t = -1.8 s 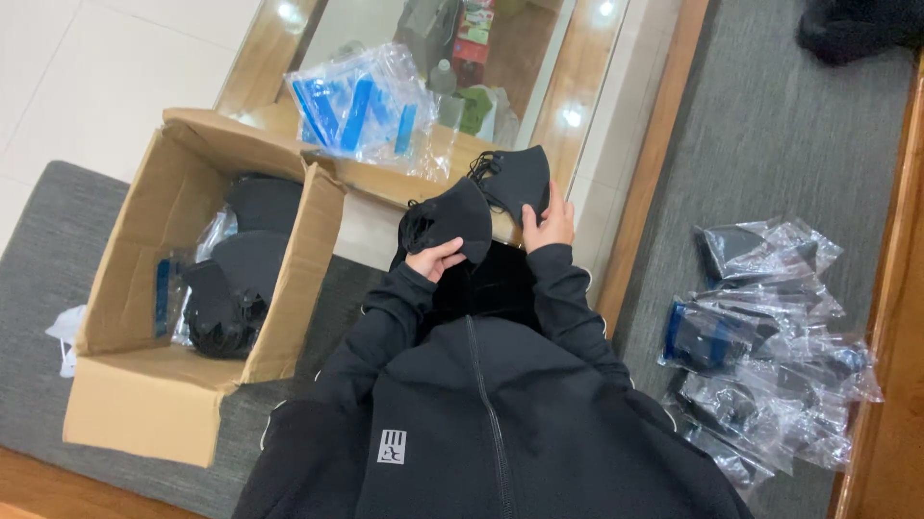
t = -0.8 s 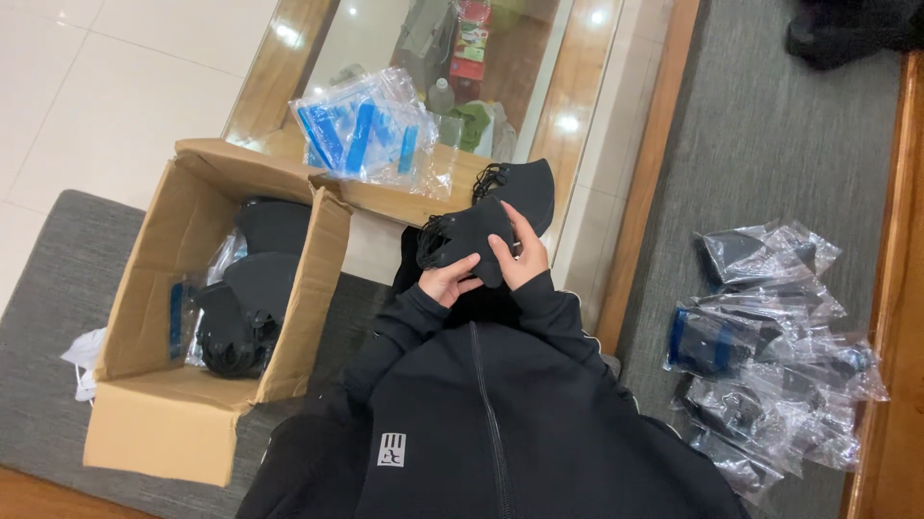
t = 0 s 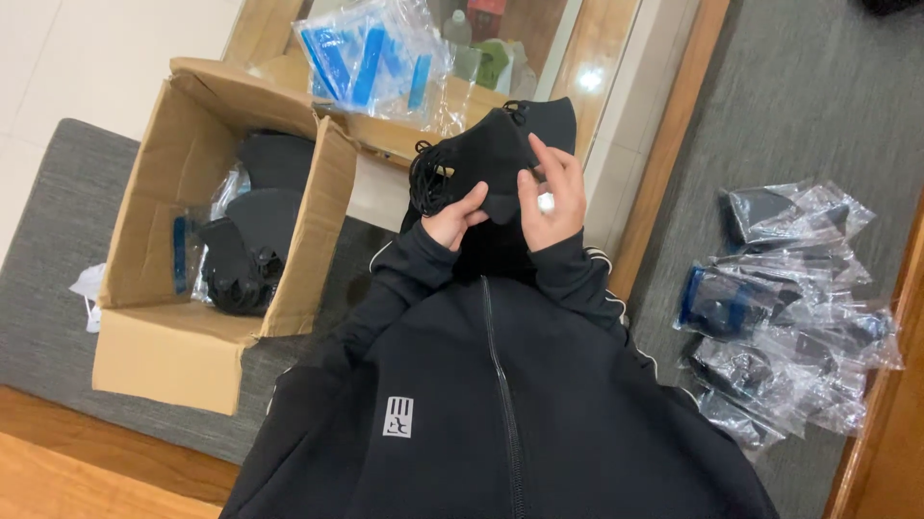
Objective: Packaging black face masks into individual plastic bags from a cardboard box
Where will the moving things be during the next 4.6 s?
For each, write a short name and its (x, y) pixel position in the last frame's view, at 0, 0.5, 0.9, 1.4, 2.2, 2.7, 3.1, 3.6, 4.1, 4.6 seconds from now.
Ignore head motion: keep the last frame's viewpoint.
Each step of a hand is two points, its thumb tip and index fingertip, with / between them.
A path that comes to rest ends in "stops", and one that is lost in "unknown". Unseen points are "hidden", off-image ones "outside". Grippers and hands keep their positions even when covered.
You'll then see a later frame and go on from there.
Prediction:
stack of black face masks: (474, 167) (470, 155) (463, 151) (457, 159) (449, 164) (456, 172) (466, 175) (477, 165) (471, 163) (471, 175)
black face mask: hidden hidden (469, 148) (465, 169) (539, 134) (537, 139) (541, 137) (544, 121) stops
left hand: (486, 164)/(498, 175) (485, 160)/(489, 168) (483, 157)/(478, 162) (474, 163)/(485, 183) (458, 163)/(471, 175) (466, 165)/(478, 179) (479, 174)/(484, 179) (493, 180)/(488, 180) (493, 178)/(465, 174) (497, 192)/(471, 185)
right hand: (528, 169)/(535, 136) (513, 161)/(526, 123) (498, 165)/(503, 146) (509, 165)/(499, 157) (557, 158)/(574, 147) (551, 163)/(566, 144) (558, 159)/(569, 141) (504, 171)/(522, 129) (503, 167)/(514, 130) (508, 163)/(518, 155)

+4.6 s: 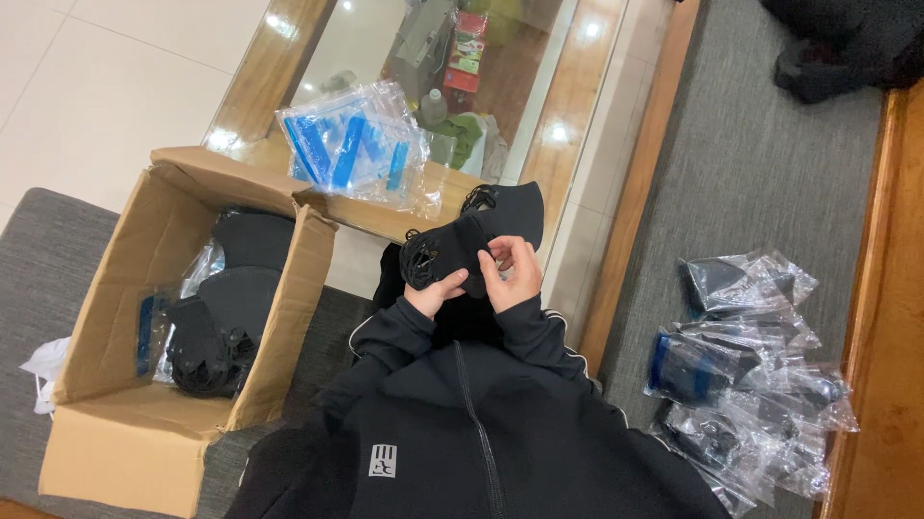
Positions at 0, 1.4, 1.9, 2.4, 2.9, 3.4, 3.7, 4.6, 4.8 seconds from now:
stack of black face masks: (446, 255) (437, 237) (437, 238) (424, 244) (428, 246) (436, 248) stops
black face mask: (452, 254) (439, 239) (444, 246) (508, 210) stops
left hand: (472, 270)/(446, 259) (460, 253)/(443, 246) (455, 252)/(446, 251) (442, 256)/(424, 252) (448, 255)/(425, 250) (459, 258)/(432, 250) stops
right hand: (481, 251)/(491, 243) (467, 260)/(469, 248) (480, 256)/(474, 248) (526, 234)/(529, 232) (526, 238)/(542, 232) (520, 240)/(532, 224) (521, 240)/(533, 224) (475, 255)/(492, 222) (475, 254)/(484, 224)

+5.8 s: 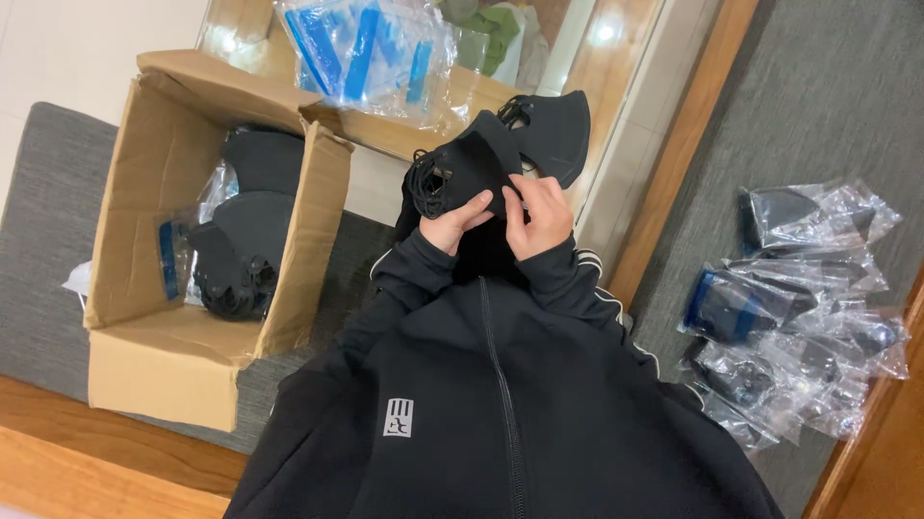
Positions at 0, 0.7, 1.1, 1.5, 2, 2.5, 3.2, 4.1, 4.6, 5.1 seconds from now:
stack of black face masks: (465, 166) (446, 172) (454, 172) (454, 174) (461, 174) (476, 179) (475, 172) (474, 197) (466, 167) (469, 172)
black face mask: (465, 170) (550, 126) (549, 133) (547, 138) (548, 138) (558, 139) stops
black face mask: hidden hidden hidden hidden hidden hidden hidden (481, 189) (465, 179) (468, 179)
left hand: (496, 188)/(472, 173) (464, 179)/(451, 180) (475, 181)/(461, 176) (476, 180)/(461, 180) (487, 189)/(469, 178) (499, 195)/(485, 180) (491, 176)/(483, 178) (500, 201)/(483, 192) (486, 182)/(467, 174) (495, 184)/(473, 176)
right hand: (508, 186)/(505, 177) (563, 155)/(567, 153) (570, 156)/(577, 152) (563, 159)/(596, 139) (564, 157)/(591, 136) (513, 178)/(531, 144) (528, 170)/(542, 136) (512, 179)/(520, 169) (501, 201)/(494, 187) (503, 197)/(505, 186)

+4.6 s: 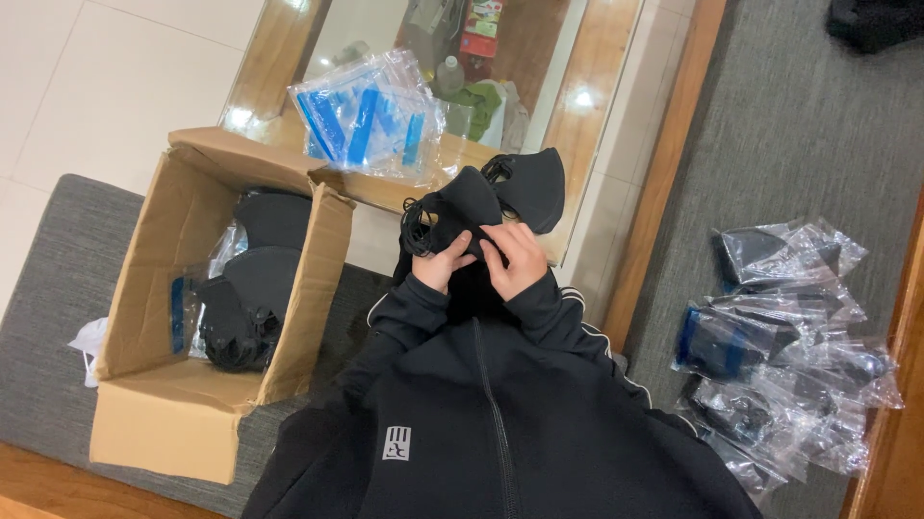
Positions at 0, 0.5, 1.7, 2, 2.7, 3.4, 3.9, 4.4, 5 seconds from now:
stack of black face masks: (455, 211) (457, 214) (439, 215) (442, 218) (451, 217) (467, 224) (482, 241) (476, 248) (452, 225)
black face mask: (453, 219) (457, 218) (526, 178) stops
black face mask: hidden hidden hidden hidden hidden hidden hidden (478, 241) (453, 230)
left hand: (473, 223)/(456, 218) (481, 224)/(463, 220) (459, 220)/(436, 221) (463, 221)/(432, 219) (472, 228)/(446, 218) (487, 241)/(468, 228) (499, 259)/(482, 239) (496, 262)/(479, 243) (476, 238)/(450, 228)
right hand: (486, 237)/(480, 225) (488, 234)/(490, 224) (543, 206)/(560, 192) (543, 206)/(567, 183) (541, 206)/(556, 180) (490, 223)/(501, 190) (498, 214)/(511, 181) (496, 215)/(500, 218) (482, 241)/(477, 221)

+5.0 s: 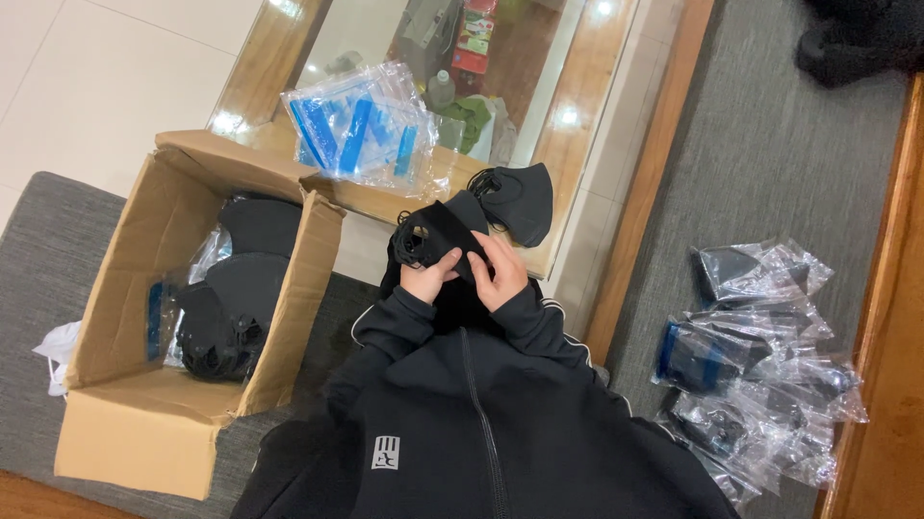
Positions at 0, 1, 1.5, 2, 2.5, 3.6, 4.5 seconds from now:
stack of black face masks: (443, 235) (420, 229) (429, 232) (439, 234) (456, 239) (465, 251) (443, 233)
black face mask: (445, 239) (517, 191) stops
black face mask: hidden hidden hidden hidden hidden (469, 244) (447, 236)
left hand: (466, 248)/(439, 238) (433, 239)/(419, 244) (446, 234)/(424, 241) (458, 240)/(432, 239) (473, 253)/(453, 243) (478, 268)/(460, 250) (464, 243)/(444, 240)
right hand: (473, 251)/(469, 232) (533, 220)/(539, 213) (530, 220)/(555, 200) (518, 223)/(535, 199) (494, 225)/(506, 199) (500, 228)/(504, 210) (471, 254)/(472, 241)

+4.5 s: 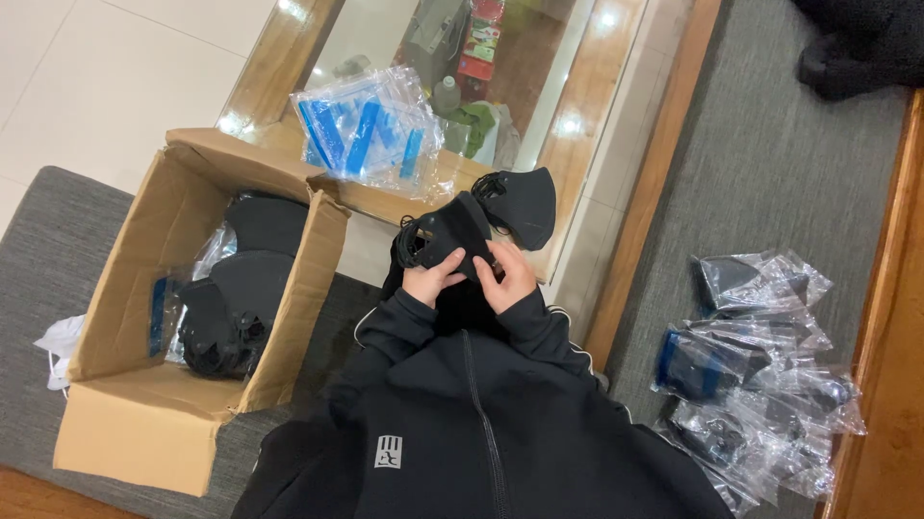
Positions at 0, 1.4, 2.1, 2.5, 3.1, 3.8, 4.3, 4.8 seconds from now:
stack of black face masks: (448, 235) (426, 234) (411, 229) (421, 229) (434, 232) (454, 239) (463, 243) (463, 259)
black face mask: (452, 238) (447, 236) (520, 193) stops
left hand: (469, 246)/(448, 242) (450, 247)/(433, 248) (430, 236)/(416, 250) (443, 241)/(428, 244) (456, 240)/(437, 238) (472, 251)/(449, 244) (474, 262)/(461, 248) (479, 274)/(465, 259)
right hand: (476, 256)/(477, 243) (494, 243)/(493, 235) (541, 220)/(544, 215) (541, 222)/(550, 211) (537, 224)/(551, 202) (484, 237)/(502, 204) (483, 243)/(500, 205) (495, 236)/(501, 232)

